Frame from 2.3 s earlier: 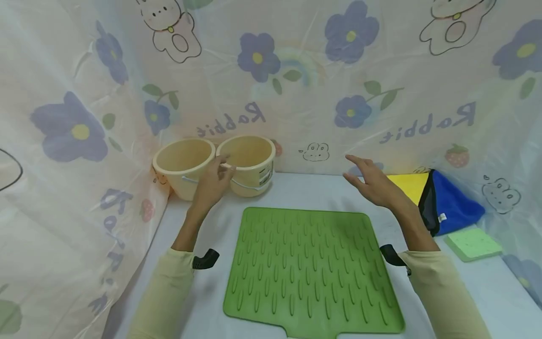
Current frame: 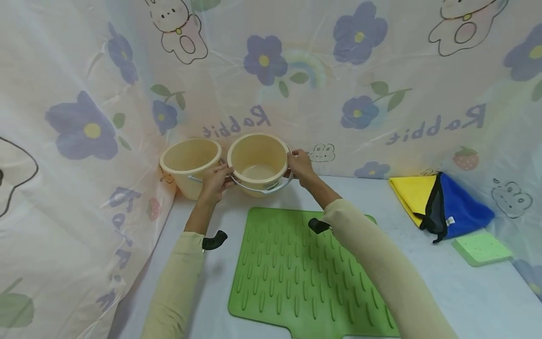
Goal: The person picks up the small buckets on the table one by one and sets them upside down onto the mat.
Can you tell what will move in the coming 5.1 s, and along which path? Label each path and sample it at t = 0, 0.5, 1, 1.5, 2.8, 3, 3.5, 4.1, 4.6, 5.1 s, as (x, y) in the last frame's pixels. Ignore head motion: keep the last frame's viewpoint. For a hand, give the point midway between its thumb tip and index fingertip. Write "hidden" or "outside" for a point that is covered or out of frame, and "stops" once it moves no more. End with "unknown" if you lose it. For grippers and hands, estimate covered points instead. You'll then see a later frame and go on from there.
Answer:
small beige plastic bucket: (258, 165) (262, 166) (270, 168) (276, 166) (277, 164) (277, 164) (280, 164) (281, 156) (283, 152) (284, 150)
left hand: (232, 166) (235, 167) (243, 168) (246, 164) (241, 160) (241, 159) (244, 160) (246, 162) (247, 168) (248, 176)
right hand: (291, 153) (294, 150) (301, 154) (308, 154) (312, 159) (313, 159) (314, 162) (314, 169) (316, 179) (316, 182)

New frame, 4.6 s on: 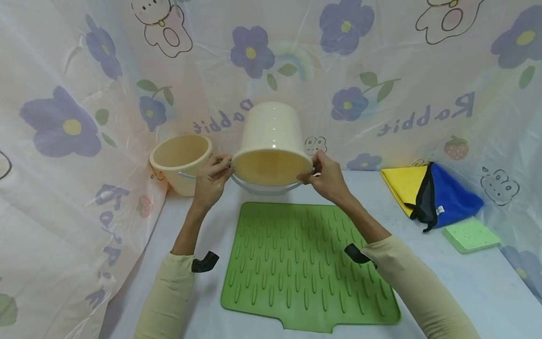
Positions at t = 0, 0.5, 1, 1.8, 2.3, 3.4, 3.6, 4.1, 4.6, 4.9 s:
small beige plastic bucket: (272, 147) (272, 145) (271, 147) (270, 155) (268, 164) (263, 156) (267, 160) (272, 155) (277, 157) (281, 158)
left hand: (235, 164) (237, 172) (235, 179) (233, 181) (233, 173) (232, 171) (232, 170) (238, 164) stops

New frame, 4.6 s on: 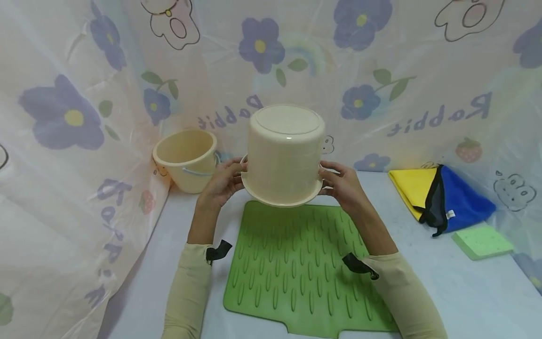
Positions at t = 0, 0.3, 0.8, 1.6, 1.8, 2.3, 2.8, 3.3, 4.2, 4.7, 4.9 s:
small beige plastic bucket: (285, 155) (289, 156) (287, 171) (277, 137) (285, 137) (285, 138) (293, 140) (286, 149) (279, 139) (273, 155) (273, 162)
left hand: (249, 163) (248, 160) (255, 168) (238, 159) (242, 163) (237, 162) (239, 157) (241, 152) (235, 158) (234, 153) (239, 166)
right hand: (322, 165) (323, 167) (321, 169) (300, 176) (300, 174) (301, 177) (307, 180) (312, 184) (304, 172) (304, 178) (305, 180)

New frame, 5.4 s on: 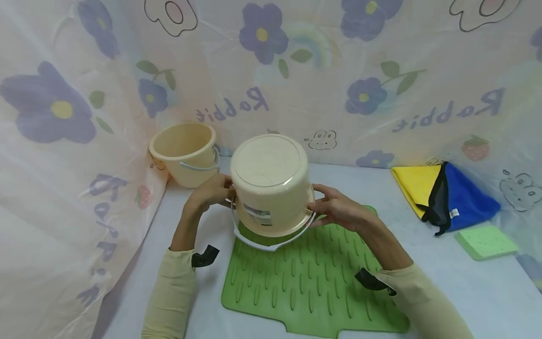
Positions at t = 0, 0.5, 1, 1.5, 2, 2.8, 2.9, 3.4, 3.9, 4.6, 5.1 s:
small beige plastic bucket: (271, 185) (272, 206) (270, 220) (274, 224) (276, 225) (275, 225) stops
left hand: (242, 192) (243, 211) (243, 225) (244, 226) (243, 225) (240, 227) (238, 228) stops
right hand: (308, 195) (307, 216) (304, 224) (307, 228) (306, 236) (305, 230) (303, 230) (302, 228) (304, 225) (303, 229) (302, 230)

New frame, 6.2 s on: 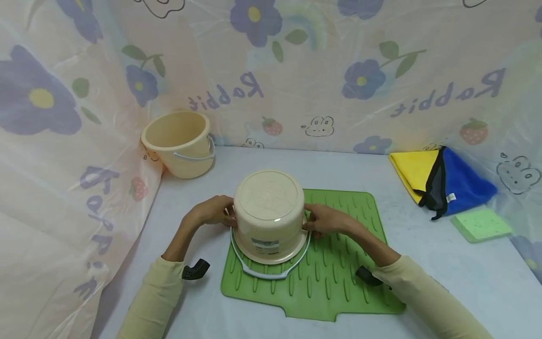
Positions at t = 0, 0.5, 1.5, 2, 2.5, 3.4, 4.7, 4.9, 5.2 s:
small beige plastic bucket: (179, 144) (179, 144) (179, 144) (179, 144) (179, 144) (179, 144) (184, 138) (187, 130) (192, 117)
left hand: (239, 222) (237, 222) (239, 222) (238, 222) (239, 209) (177, 154) (167, 138) (171, 128) (174, 120)

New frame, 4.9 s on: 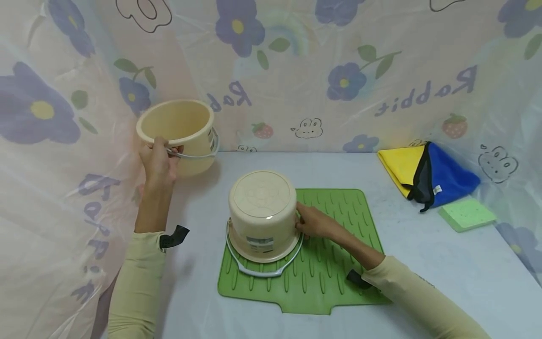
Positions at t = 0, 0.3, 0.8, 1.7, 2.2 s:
small beige plastic bucket: (179, 137) (183, 125) (192, 113) (227, 108) (245, 109)
left hand: (163, 136) (166, 128) (167, 119) (191, 118) (205, 119)
right hand: (294, 212) (294, 212) (294, 212) (296, 216) (308, 192)

